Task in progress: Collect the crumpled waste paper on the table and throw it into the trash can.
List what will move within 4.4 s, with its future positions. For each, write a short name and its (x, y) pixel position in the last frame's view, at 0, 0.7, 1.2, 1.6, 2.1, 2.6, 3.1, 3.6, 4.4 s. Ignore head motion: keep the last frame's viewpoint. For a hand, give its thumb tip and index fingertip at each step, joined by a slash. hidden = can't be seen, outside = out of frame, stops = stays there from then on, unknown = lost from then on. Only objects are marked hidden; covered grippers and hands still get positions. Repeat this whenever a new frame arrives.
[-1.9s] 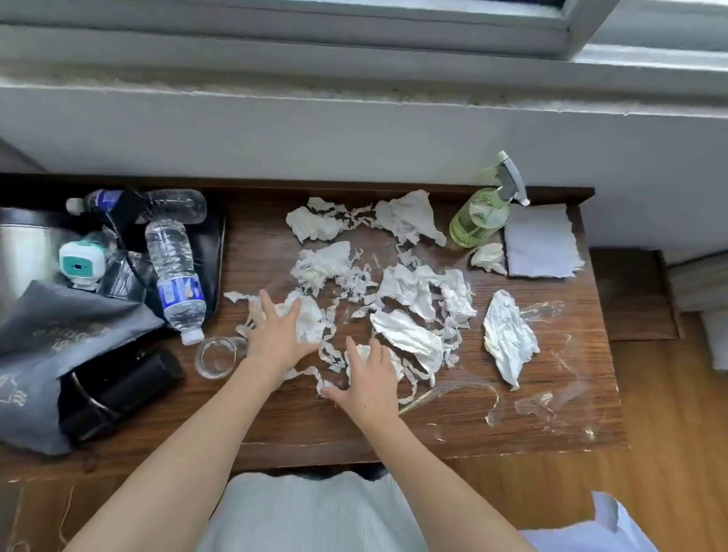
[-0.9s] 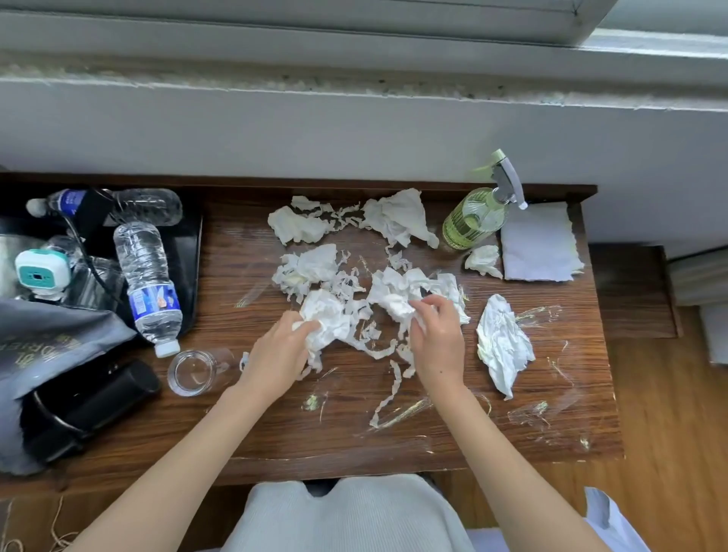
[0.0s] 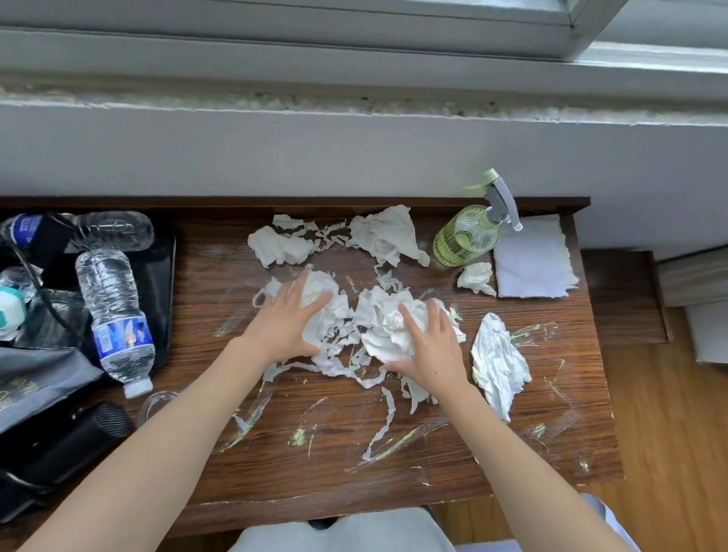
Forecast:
large bunch of crumpled white tissues: (364, 319) (479, 310) (480, 340) (424, 331) (386, 342) (329, 363) (335, 365) (341, 364) (342, 334)
left hand: (324, 351)/(330, 289) (362, 368)/(367, 328) (399, 406)/(373, 340) (366, 390)/(379, 362) (268, 406)/(252, 369) (334, 414)/(311, 349) (315, 400)/(322, 335) (289, 389)/(320, 339) (329, 365)/(322, 316)
right hand: (383, 366)/(403, 307) (506, 353)/(510, 319) (476, 381)/(497, 349) (445, 388)/(446, 344) (379, 385)/(405, 340) (332, 415)/(364, 352) (366, 399)/(358, 359) (359, 393)/(361, 363) (322, 393)/(342, 329)

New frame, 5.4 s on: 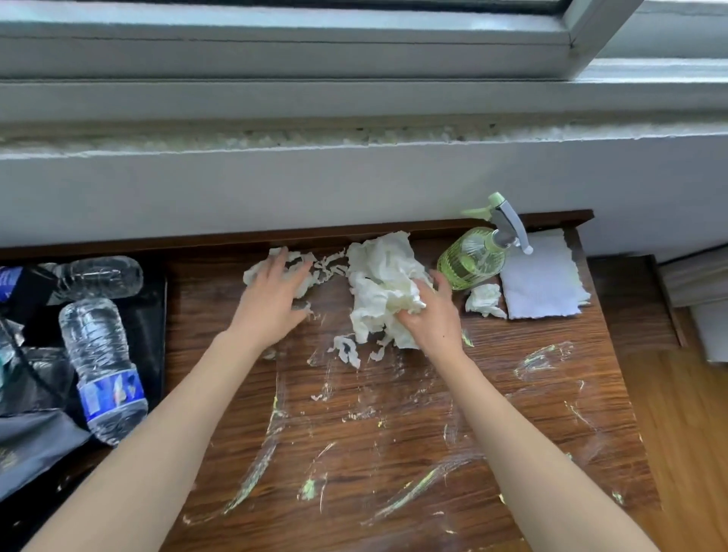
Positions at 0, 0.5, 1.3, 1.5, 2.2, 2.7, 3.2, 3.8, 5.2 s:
large bunch of crumpled white tissues: (381, 294) (361, 305) (368, 334) (373, 340) (615, 447) outside outside outside (624, 295)
left hand: (308, 307)/(307, 255) (298, 313)/(313, 295) (357, 356)/(359, 328) (361, 356)/(356, 316) (589, 465)/(590, 404) outside outside outside (628, 311)/(616, 301)
right hand: (397, 312)/(405, 280) (387, 318)/(399, 287) (347, 362)/(357, 347) (363, 369)/(373, 333) (595, 483)/(609, 436) outside outside outside (638, 310)/(626, 297)

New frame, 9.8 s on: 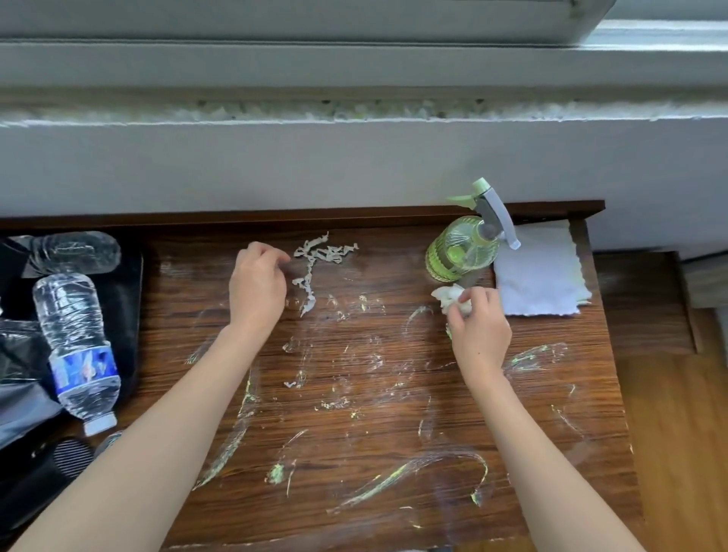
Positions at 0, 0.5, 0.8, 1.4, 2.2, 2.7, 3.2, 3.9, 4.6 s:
small wad of white tissue scraps: (452, 298) (318, 260) (314, 259) (312, 277) (479, 392) outside outside outside (692, 310)
left hand: (269, 267)/(283, 260) (320, 294)/(297, 256) (298, 287)/(291, 254) (287, 285)/(296, 273) (445, 389)/(460, 377) outside outside outside (699, 314)/(687, 300)
right hand: (453, 310)/(460, 306) (324, 262)/(327, 234) (319, 262)/(320, 226) (321, 277)/(316, 271) (484, 408)/(486, 388) outside outside outside (697, 320)/(692, 308)

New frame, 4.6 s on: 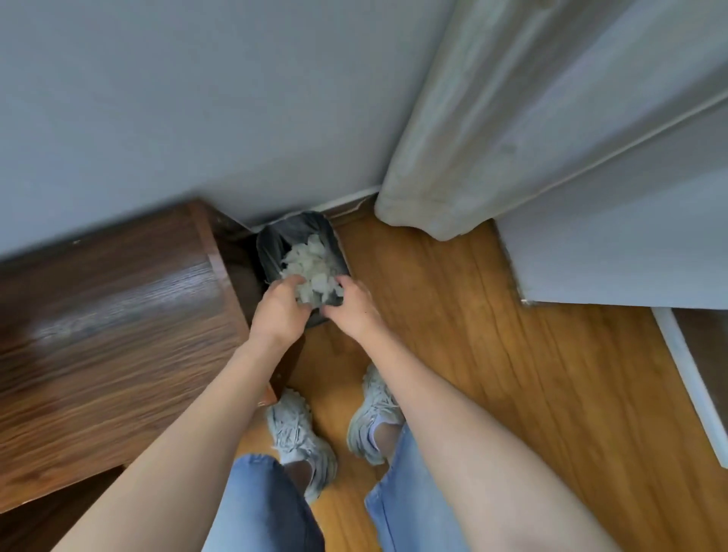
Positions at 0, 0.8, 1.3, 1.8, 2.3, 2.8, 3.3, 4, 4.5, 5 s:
left hand: (308, 302)/(300, 275) outside unknown
right hand: (319, 310)/(334, 280) outside unknown

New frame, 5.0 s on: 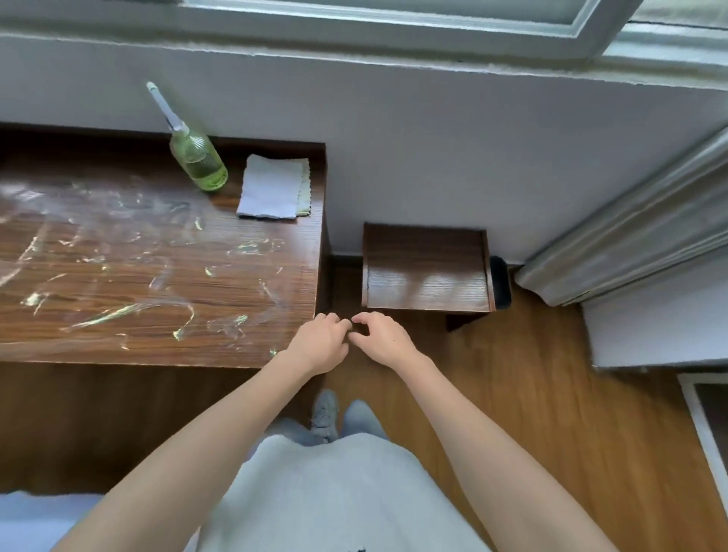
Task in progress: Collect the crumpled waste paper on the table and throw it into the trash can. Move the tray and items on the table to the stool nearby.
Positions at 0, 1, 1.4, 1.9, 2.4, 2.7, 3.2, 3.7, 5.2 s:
left hand: (346, 338)/(348, 321) (83, 294)/(98, 276) outside/(12, 272) outside outside outside outside outside outside
right hand: (349, 332)/(352, 316) (99, 283)/(118, 270) (2, 288)/(24, 277) outside outside outside outside outside outside

